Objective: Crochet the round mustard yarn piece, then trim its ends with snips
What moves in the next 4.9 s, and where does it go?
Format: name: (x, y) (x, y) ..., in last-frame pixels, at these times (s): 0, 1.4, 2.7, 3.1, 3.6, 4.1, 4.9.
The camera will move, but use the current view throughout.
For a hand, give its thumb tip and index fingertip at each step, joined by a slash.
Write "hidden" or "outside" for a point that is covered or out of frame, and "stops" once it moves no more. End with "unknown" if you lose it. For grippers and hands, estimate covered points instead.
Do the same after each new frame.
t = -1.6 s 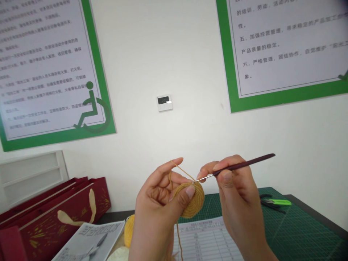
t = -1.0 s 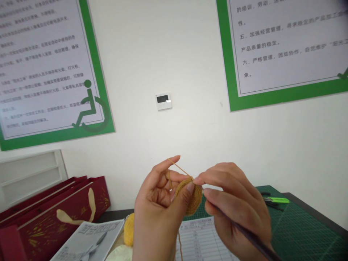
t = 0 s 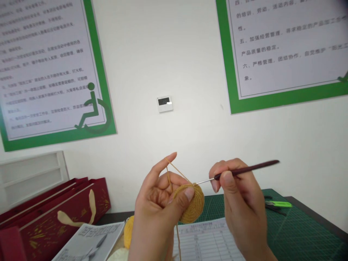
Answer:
round mustard crochet piece: (191, 204) (192, 204) (191, 208) (189, 199) (192, 202) (190, 213) (191, 204)
crochet hook with dark red handle: (238, 172) (224, 173) (228, 207) (255, 195) (228, 190) (228, 174) (236, 170)
left hand: (194, 184)/(174, 155) (198, 187)/(184, 163) (198, 187)/(183, 161) (193, 181)/(172, 155) (196, 183)/(178, 158) (194, 194)/(187, 162) (198, 187)/(185, 165)
right hand: (224, 171)/(218, 178) (215, 174)/(212, 177) (202, 192)/(201, 199) (216, 185)/(214, 184) (201, 184)/(203, 187) (227, 170)/(221, 183) (223, 174)/(220, 175)

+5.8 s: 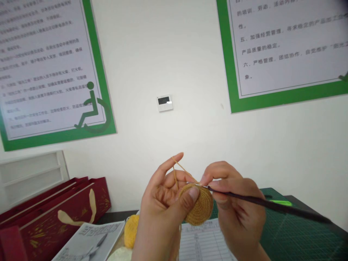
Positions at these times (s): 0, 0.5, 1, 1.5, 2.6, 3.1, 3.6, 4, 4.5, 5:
round mustard crochet piece: (197, 205) (193, 201) (195, 207) (197, 212) (192, 201) (193, 200) (196, 202) (192, 197) (197, 204) (198, 213)
crochet hook with dark red handle: (256, 201) (227, 213) (211, 175) (235, 182) (243, 169) (266, 201) (240, 188) (217, 209) (211, 171) (232, 182)
left hand: (200, 184)/(180, 155) (198, 182)/(169, 152) (198, 187)/(176, 154) (199, 194)/(190, 159) (198, 183)/(184, 161) (199, 184)/(183, 163) (199, 183)/(179, 156) (198, 179)/(172, 153) (200, 186)/(181, 156) (201, 194)/(192, 160)
right hand: (213, 190)/(211, 190) (206, 191)/(203, 192) (204, 169)/(207, 182) (224, 184)/(221, 184) (226, 173)/(221, 174) (217, 191)/(213, 189) (214, 186)/(214, 185) (205, 188)/(201, 191) (207, 164)/(208, 181) (220, 183)/(216, 184)

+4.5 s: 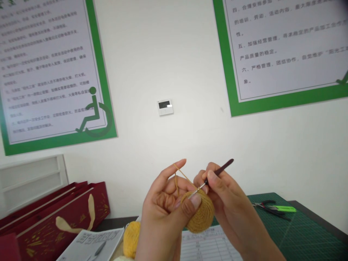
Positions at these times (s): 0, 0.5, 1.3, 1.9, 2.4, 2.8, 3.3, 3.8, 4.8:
round mustard crochet piece: (198, 211) (200, 221) (194, 207) (192, 206) (195, 210) (192, 204) (193, 206) (195, 220) (200, 207)
crochet hook with dark red handle: (212, 177) (233, 189) (224, 175) (261, 198) (235, 202) (262, 213) (227, 191) (234, 182) (214, 180)
left hand: (201, 193)/(182, 161) (202, 200)/(193, 166) (199, 189)/(185, 166) (198, 190)/(183, 168) (202, 192)/(184, 164) (197, 186)/(178, 163) (199, 188)/(181, 162) (200, 202)/(189, 164) (198, 185)/(182, 162)
right hand: (208, 170)/(209, 188) (221, 189)/(217, 190) (219, 173)/(213, 178) (220, 193)/(215, 192) (206, 198)/(207, 201) (218, 193)/(214, 193) (203, 188)/(205, 191) (230, 180)/(224, 186) (203, 176)/(202, 185)

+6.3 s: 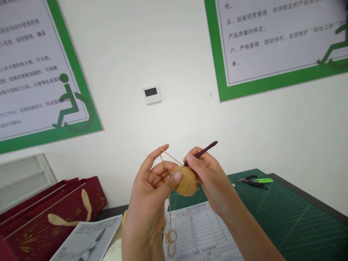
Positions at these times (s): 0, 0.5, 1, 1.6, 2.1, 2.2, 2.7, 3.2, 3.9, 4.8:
round mustard crochet piece: (185, 181) (184, 180) (198, 179) (183, 180) (173, 178) (173, 177) (172, 180) (175, 187) (170, 182) (177, 194)
crochet hook with dark red handle: (194, 158) (194, 156) (199, 153) (200, 156) (202, 153) (206, 152) (227, 154) (218, 194) (205, 189) (214, 186)
left hand: (182, 170)/(167, 146) (183, 173)/(167, 145) (134, 158)/(135, 197) (184, 170)/(155, 140) (179, 168)/(154, 144) (178, 168)/(155, 144) (179, 170)/(158, 146) (179, 171)/(155, 144) (174, 168)/(148, 144) (177, 177)/(169, 148)
right hand: (186, 152)/(187, 164) (183, 155)/(187, 164) (196, 145)/(195, 160) (188, 158)/(187, 162) (194, 154)/(189, 159) (198, 153)/(192, 157) (205, 161)/(198, 162) (189, 181)/(184, 183) (188, 179)/(183, 177) (194, 178)/(190, 176)

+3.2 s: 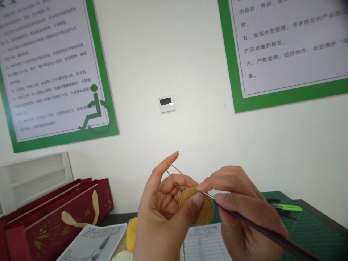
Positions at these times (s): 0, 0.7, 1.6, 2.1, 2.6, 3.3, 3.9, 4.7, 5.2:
round mustard crochet piece: (197, 206) (191, 200) (200, 216) (193, 203) (192, 201) (191, 200) (194, 204) (188, 196) (192, 198)
crochet hook with dark red handle: (256, 227) (233, 215) (247, 215) (218, 175) (241, 172) (274, 213) (254, 233) (271, 204) (239, 192)
left hand: (202, 189)/(174, 155) (196, 184)/(167, 155) (200, 196)/(189, 161) (198, 189)/(181, 160) (197, 189)/(181, 163) (196, 189)/(182, 166) (200, 188)/(180, 165) (194, 184)/(172, 158) (198, 186)/(179, 160)
right hand: (216, 203)/(212, 206) (210, 199)/(208, 197) (219, 200)/(218, 199) (216, 169)/(209, 180) (231, 174)/(224, 175) (222, 198)/(217, 201) (214, 200)/(211, 210) (224, 188)/(221, 186) (207, 185)/(209, 188)

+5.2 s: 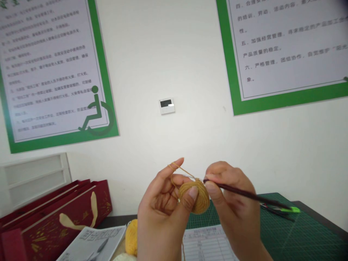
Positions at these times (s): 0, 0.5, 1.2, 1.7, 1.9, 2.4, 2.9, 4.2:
round mustard crochet piece: (195, 197) (197, 209) (196, 196) (197, 197) (197, 197) (196, 198) (198, 201) (194, 196)
crochet hook with dark red handle: (239, 191) (238, 176) (220, 176) (237, 171) (245, 173) (272, 190) (252, 225) (227, 224)
left hand: (201, 186)/(182, 161) (196, 194)/(190, 167) (200, 186)/(187, 167) (203, 189)/(188, 169) (202, 190)/(188, 170) (200, 190)/(188, 172) (203, 189)/(184, 162) (205, 190)/(188, 163)
right hand: (209, 184)/(211, 188) (236, 173)/(229, 185) (211, 174)/(207, 179) (229, 172)/(222, 176) (232, 174)/(226, 177) (229, 188)/(225, 187) (220, 199)/(212, 198) (206, 193)/(203, 199)

